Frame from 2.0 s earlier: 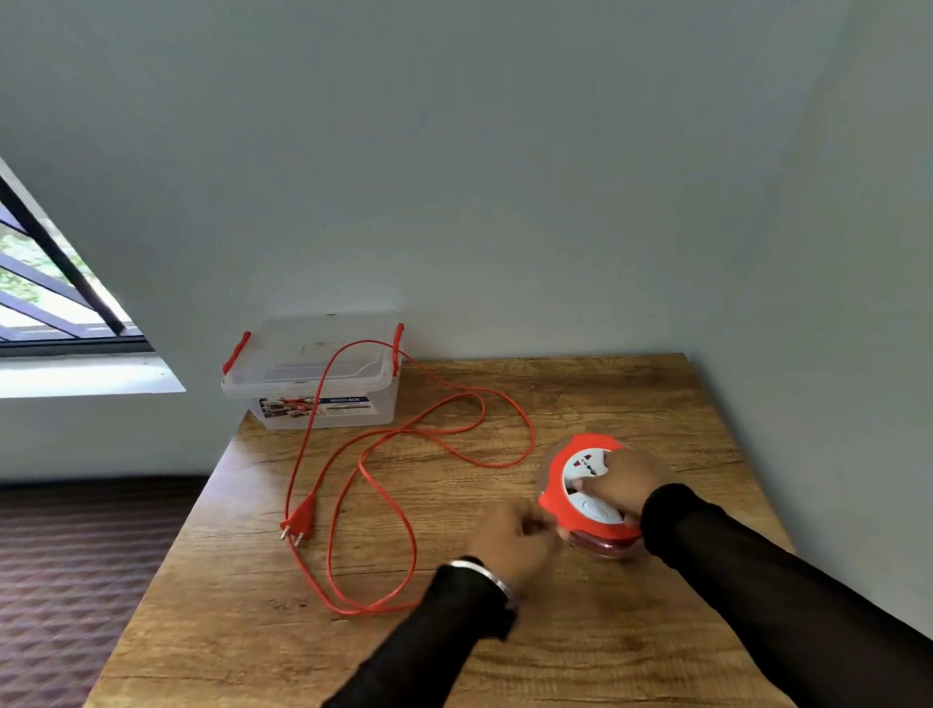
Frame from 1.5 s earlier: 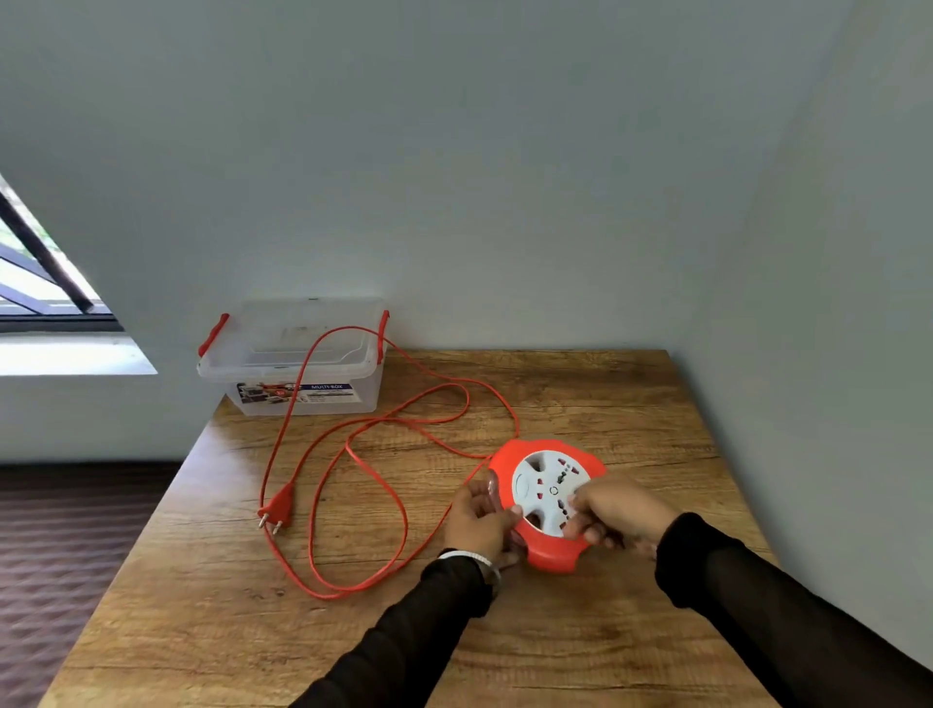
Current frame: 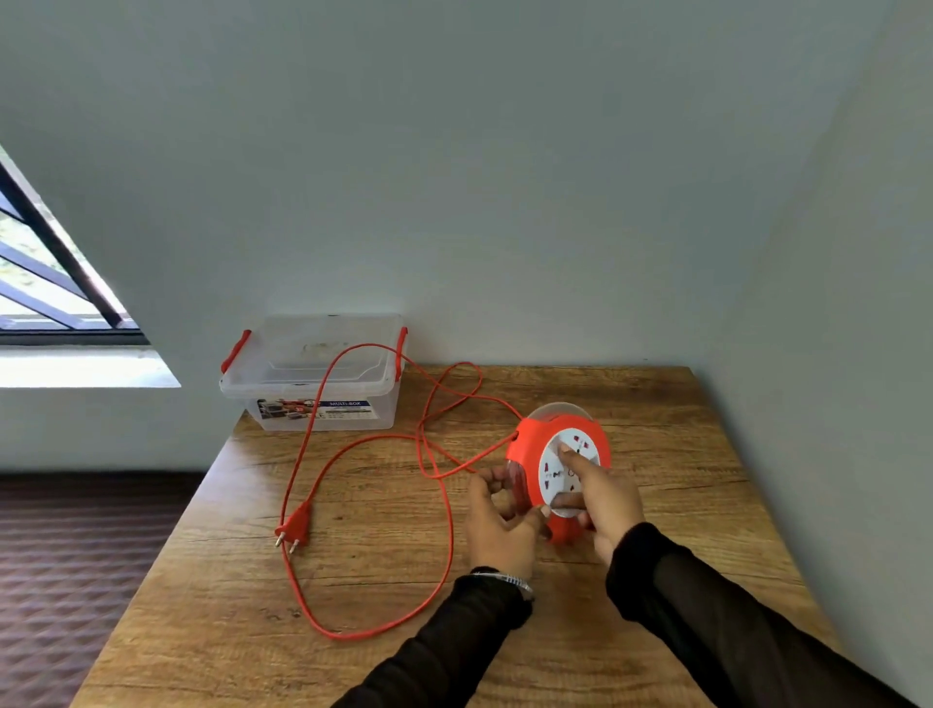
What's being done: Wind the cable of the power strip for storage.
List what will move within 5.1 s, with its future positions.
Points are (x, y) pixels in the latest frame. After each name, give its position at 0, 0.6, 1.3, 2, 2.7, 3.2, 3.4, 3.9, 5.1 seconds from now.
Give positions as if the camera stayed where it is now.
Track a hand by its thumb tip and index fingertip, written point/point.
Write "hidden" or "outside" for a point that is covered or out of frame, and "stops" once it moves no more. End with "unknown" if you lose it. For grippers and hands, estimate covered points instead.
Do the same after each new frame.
red and white power strip reel with cable: (561, 470) (564, 475) (582, 473) (581, 471) (563, 495) (574, 490) (575, 487) (603, 466) (549, 500)
left hand: (546, 513)/(513, 476) (540, 494)/(518, 453) (558, 468)/(556, 426) (548, 501)/(529, 461) (539, 491)/(536, 459) (546, 476)/(545, 450) (551, 478)/(547, 445) (571, 499)/(566, 452) (537, 462)/(545, 453)
right hand: (558, 447)/(562, 469) (595, 484)/(580, 450) (580, 494)/(558, 442) (574, 480)/(562, 485) (588, 521)/(550, 476) (578, 513)/(535, 464) (579, 506)/(545, 461) (579, 474)/(612, 446) (587, 525)/(536, 524)

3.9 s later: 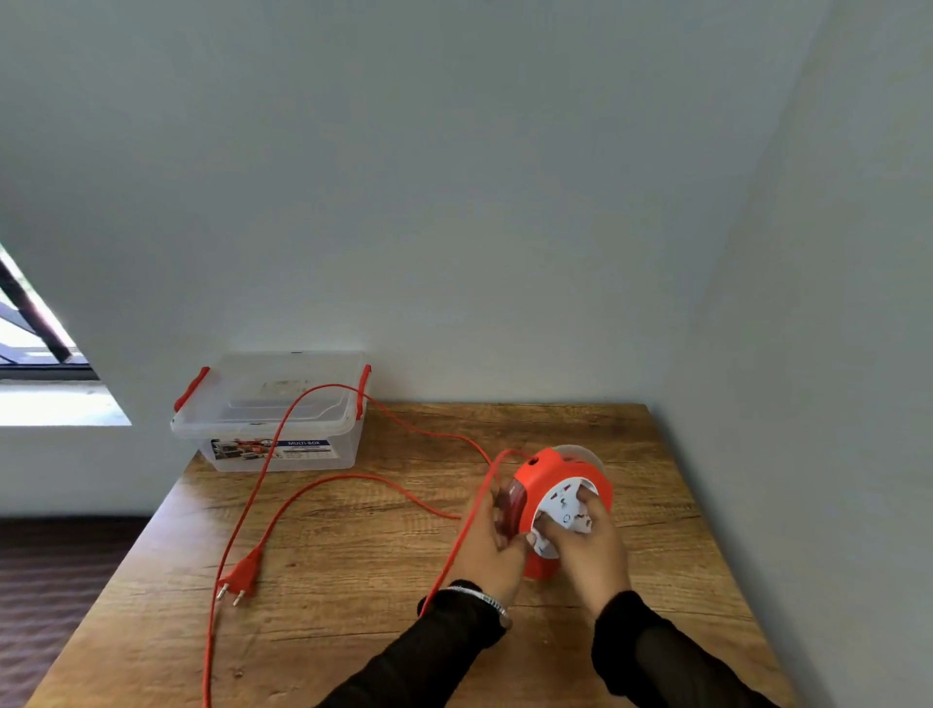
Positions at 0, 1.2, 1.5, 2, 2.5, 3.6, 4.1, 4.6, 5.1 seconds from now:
red and white power strip reel with cable: (560, 505) (506, 542) (505, 539) (522, 509) (518, 515) (523, 540) (519, 520) (536, 505) (528, 512)
left hand: (528, 540)/(522, 492) (495, 502)/(503, 493) (494, 502)/(498, 477) (489, 524)/(475, 494) (486, 546)/(468, 503) (512, 500)/(529, 468) (496, 496)/(504, 463) (499, 521)/(492, 490) (505, 558)/(483, 521)
right hand: (536, 514)/(570, 485) (544, 566)/(493, 566) (536, 555)/(484, 550) (508, 531)/(504, 471) (494, 514)/(523, 504) (561, 551)/(508, 561) (549, 542)/(495, 524) (512, 523)/(533, 480) (541, 507)/(532, 519)

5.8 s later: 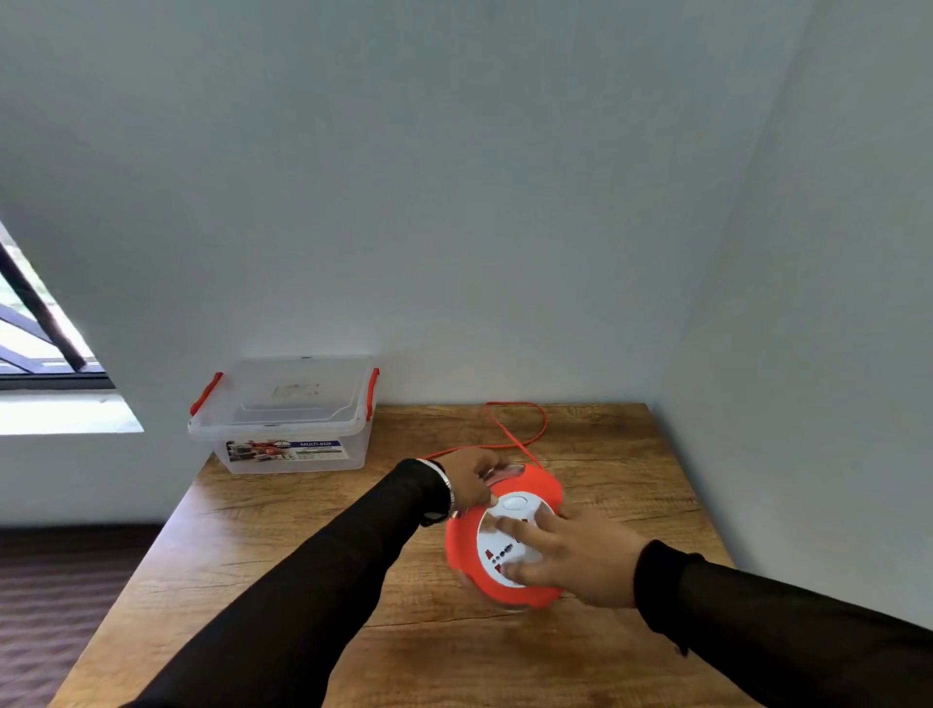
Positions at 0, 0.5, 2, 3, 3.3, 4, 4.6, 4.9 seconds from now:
red and white power strip reel with cable: (509, 537) (517, 555) (527, 515) (552, 503) (531, 512) (498, 546) (506, 529) (521, 507)
left hand: (495, 497)/(517, 466) (504, 511)/(520, 479) (505, 532)/(483, 499) (521, 533)/(507, 508) (502, 516)/(490, 496) (495, 506)/(501, 484) (502, 485)/(492, 486) (496, 484)/(488, 482)
right hand: (570, 574)/(517, 570) (558, 563)/(528, 580) (527, 538)/(515, 489) (575, 510)/(565, 509) (550, 521)/(551, 532) (536, 553)/(483, 567) (533, 544)/(482, 528) (524, 530)/(495, 479)

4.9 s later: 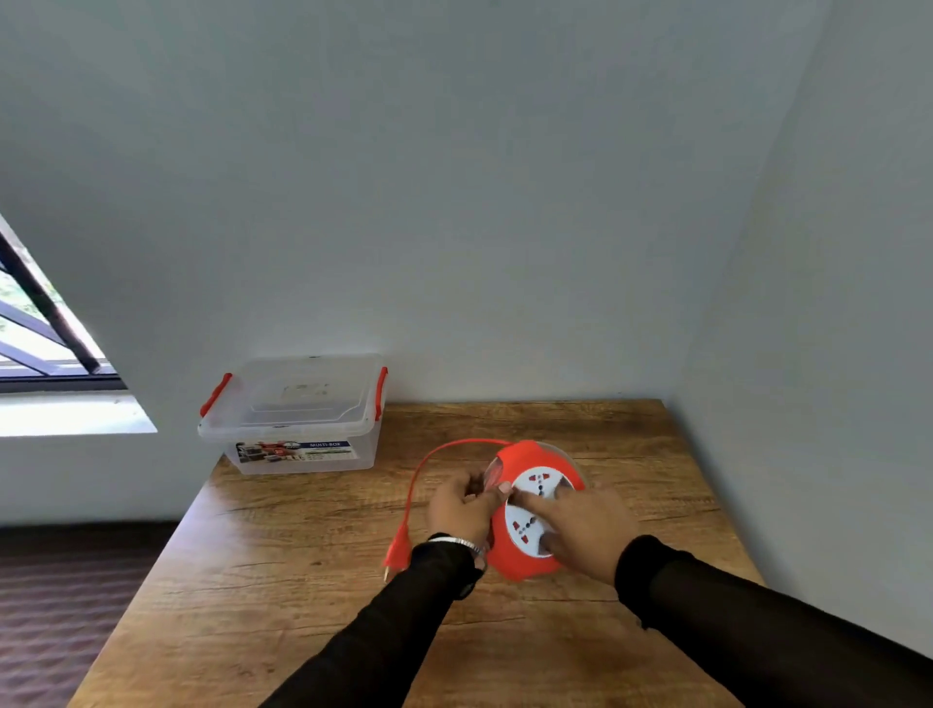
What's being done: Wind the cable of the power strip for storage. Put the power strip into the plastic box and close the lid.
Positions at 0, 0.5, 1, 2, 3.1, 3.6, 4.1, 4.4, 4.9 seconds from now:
red and white power strip reel with cable: (534, 509) (549, 501) (533, 524) (510, 560) (663, 500) (668, 505) stops
clear plastic box with red latches: (297, 429) (297, 429) (297, 429) (297, 429) (297, 429) (297, 429) (303, 419) (353, 444) (463, 529)
clear plastic lid: (296, 394) (296, 394) (296, 394) (296, 394) (296, 394) (296, 394) (300, 389) (352, 423) (462, 515)
left hand: (507, 486)/(499, 484) (524, 497)/(506, 479) (505, 498)/(503, 495) (498, 495)/(499, 508) (572, 507)/(556, 493) (515, 466)/(498, 451) (346, 439)/(345, 398) (420, 497)/(422, 466) (370, 477)/(358, 507)
right hand: (536, 533)/(506, 481) (522, 507)/(554, 472) (530, 527)/(545, 503) (522, 560)/(475, 550) (655, 502)/(630, 486) (628, 469)/(601, 467) (410, 453)/(388, 407) (428, 420)/(437, 390) (543, 471)/(548, 457)

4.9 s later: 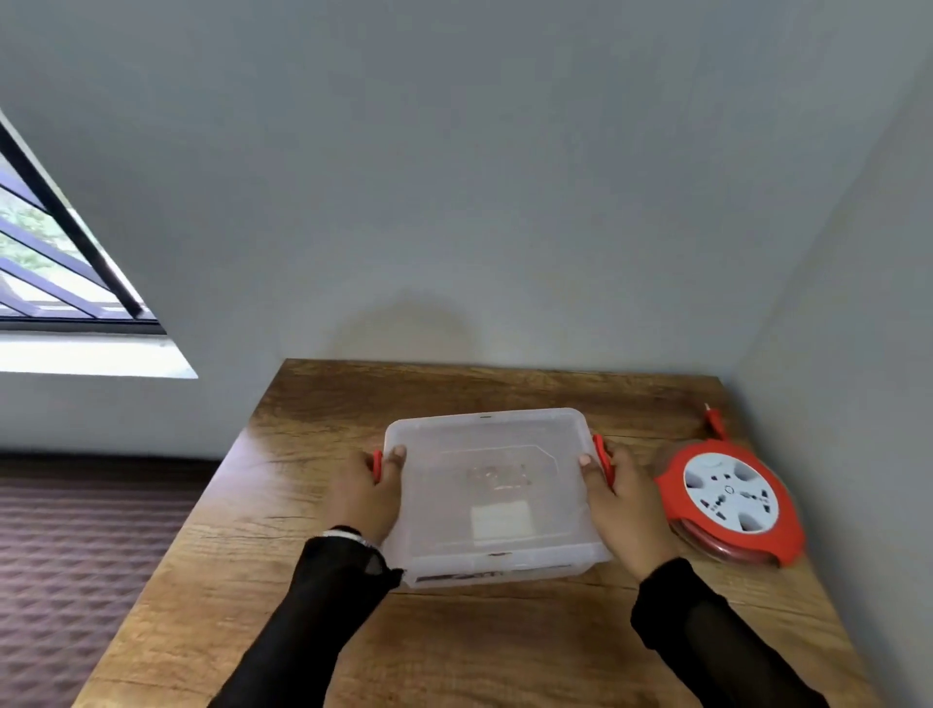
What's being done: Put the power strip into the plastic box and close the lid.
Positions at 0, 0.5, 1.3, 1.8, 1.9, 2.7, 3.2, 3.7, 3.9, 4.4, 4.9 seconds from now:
red and white power strip reel with cable: (729, 499) (729, 499) (729, 499) (729, 499) (729, 499) (729, 499) (720, 490) (719, 496) (718, 466) (545, 416) (484, 481)
clear plastic lid: (493, 489) (496, 487) (493, 474) (366, 488) (280, 528) (258, 569) stops
left hand: (399, 444)/(387, 472) (378, 475)/(392, 504) (374, 462)/(381, 492) (208, 471)/(239, 486) (104, 513)/(152, 525) (269, 483)/(266, 484) (606, 438)/(600, 432) (596, 443)/(597, 436) (548, 419)/(551, 413) (401, 406)/(394, 398) (337, 509)/(336, 479)
right hand: (585, 452)/(590, 435) (607, 454)/(596, 460) (553, 391)/(557, 395) (438, 425)/(423, 415) (352, 513)/(328, 513) (346, 555)/(327, 548) (695, 480)/(754, 440) (724, 504)/(740, 498) (718, 465)/(753, 425) (508, 408)/(465, 359) (456, 457)/(429, 429)

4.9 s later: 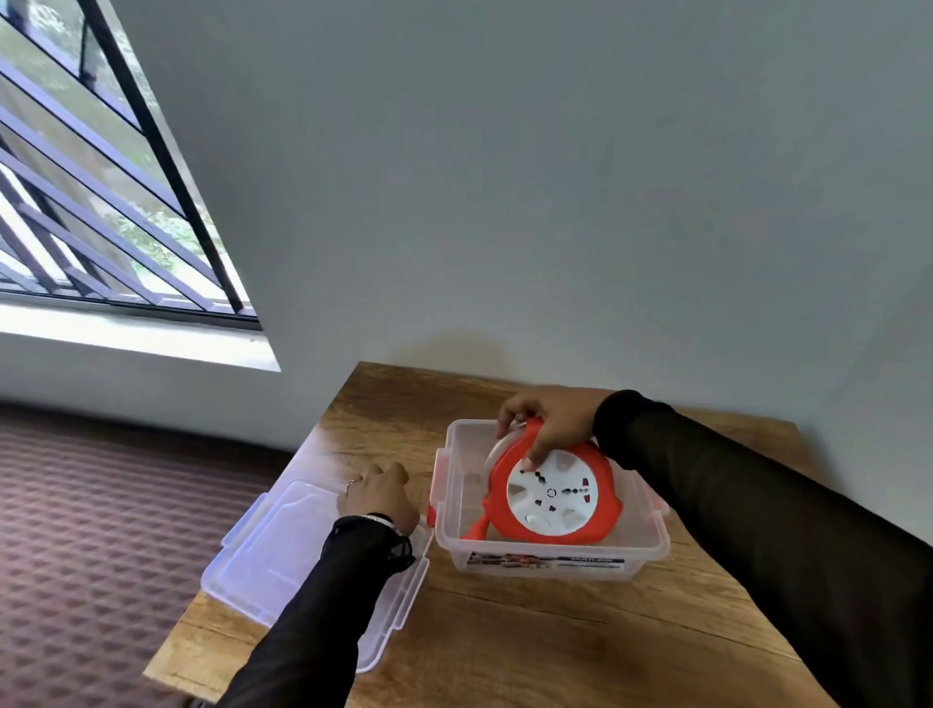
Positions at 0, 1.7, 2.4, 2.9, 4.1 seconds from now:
red and white power strip reel with cable: (551, 491) (550, 501) (550, 501) (550, 501) (570, 363)
clear plastic box with red latches: (545, 505) (545, 505) (545, 505) (537, 492) (554, 383)
clear plastic lid: (311, 569) (545, 429) (540, 488) (539, 470) (555, 369)
left hand: (401, 504)/(401, 476) (428, 369)/(461, 380) (447, 443)/(451, 463) (451, 436)/(440, 453) (496, 339)/(471, 320)
right hand: (522, 466)/(497, 437) (628, 397)/(632, 395) (631, 459)/(623, 451) (618, 447)/(624, 454) (625, 373)/(635, 363)

